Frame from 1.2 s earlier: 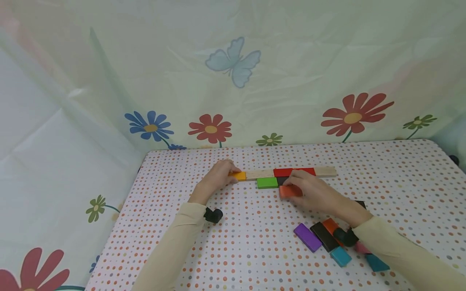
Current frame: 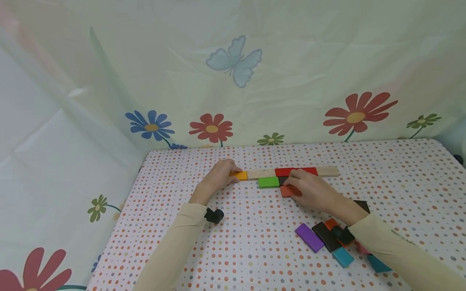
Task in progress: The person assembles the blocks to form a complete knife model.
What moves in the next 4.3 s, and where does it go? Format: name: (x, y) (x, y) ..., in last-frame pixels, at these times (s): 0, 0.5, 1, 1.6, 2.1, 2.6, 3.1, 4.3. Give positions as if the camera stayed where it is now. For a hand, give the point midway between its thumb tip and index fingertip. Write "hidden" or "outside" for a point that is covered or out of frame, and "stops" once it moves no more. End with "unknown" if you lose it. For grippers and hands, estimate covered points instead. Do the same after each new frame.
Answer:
purple rectangular block: (309, 238) (309, 238) (309, 238) (309, 238) (306, 235) (292, 241) (282, 225) (269, 191)
right hand: (299, 193) (298, 193) (298, 193) (300, 216) (306, 236) (294, 244) (287, 226) (276, 193)

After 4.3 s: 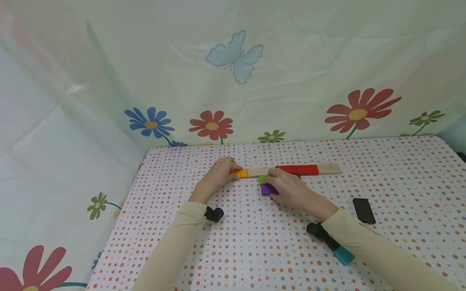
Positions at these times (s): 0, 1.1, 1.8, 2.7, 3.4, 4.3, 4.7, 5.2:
dark brown-black rectangular block: (328, 239) (328, 239) (328, 239) (328, 239) (328, 239) (327, 234) (314, 224) (307, 219)
right hand: (277, 190) (278, 192) (277, 192) (305, 192) (304, 195) (324, 231) (312, 226) (308, 220)

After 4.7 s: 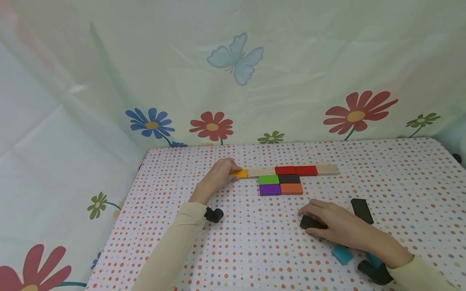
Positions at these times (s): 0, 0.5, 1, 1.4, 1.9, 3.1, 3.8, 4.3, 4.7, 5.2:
dark brown-black rectangular block: (313, 224) (306, 219) (298, 215) (276, 199) stops
bright orange rectangular block: (337, 229) (337, 229) (337, 229) (337, 229) (337, 229) (337, 229) (337, 229) (340, 230) (337, 227) (325, 218)
left hand: (251, 174) (251, 174) (251, 173) (251, 173) (251, 173) (252, 174) (286, 191) (288, 190) unknown
right hand: (311, 226) (307, 220) (301, 215) (282, 201) (279, 201) (284, 200) (329, 216) (338, 231) (339, 226) (328, 221)

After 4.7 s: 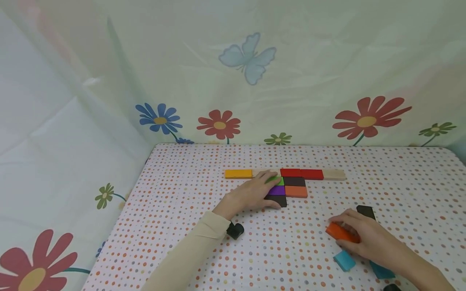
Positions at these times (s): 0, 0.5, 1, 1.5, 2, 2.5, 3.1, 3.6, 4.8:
bright orange rectangular block: (341, 234) (329, 224) (303, 198) (298, 201) stops
black rectangular block: (366, 213) (366, 213) (366, 213) (366, 213) (366, 213) (366, 213) (366, 213) (366, 213) (346, 205)
right hand: (342, 233) (332, 227) (307, 200) (302, 202) (302, 204) (304, 204) (310, 200) (352, 203) (352, 205)

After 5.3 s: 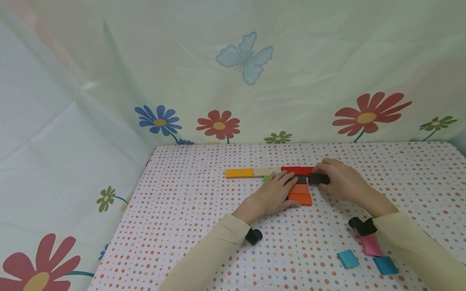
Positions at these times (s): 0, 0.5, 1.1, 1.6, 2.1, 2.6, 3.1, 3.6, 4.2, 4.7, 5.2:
pink rectangular block: (371, 244) (371, 244) (371, 244) (371, 244) (369, 242) (365, 235) (344, 206) (319, 187) stops
right hand: (328, 181) (325, 182) (325, 183) (329, 184) (361, 226) (366, 234) (348, 208) (322, 191) stops

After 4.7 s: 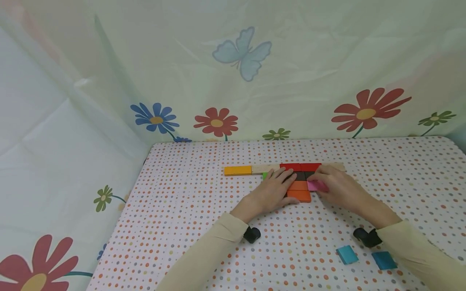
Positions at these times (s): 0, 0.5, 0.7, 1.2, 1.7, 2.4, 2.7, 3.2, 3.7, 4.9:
darker blue square block: (384, 260) (384, 260) (384, 260) (384, 260) (384, 260) (359, 225) (350, 217) (343, 213) (337, 178) (334, 177)
right hand: (323, 187) (323, 188) (323, 188) (323, 189) (353, 231) (364, 234) (357, 223) (350, 216) (347, 181) (343, 180)

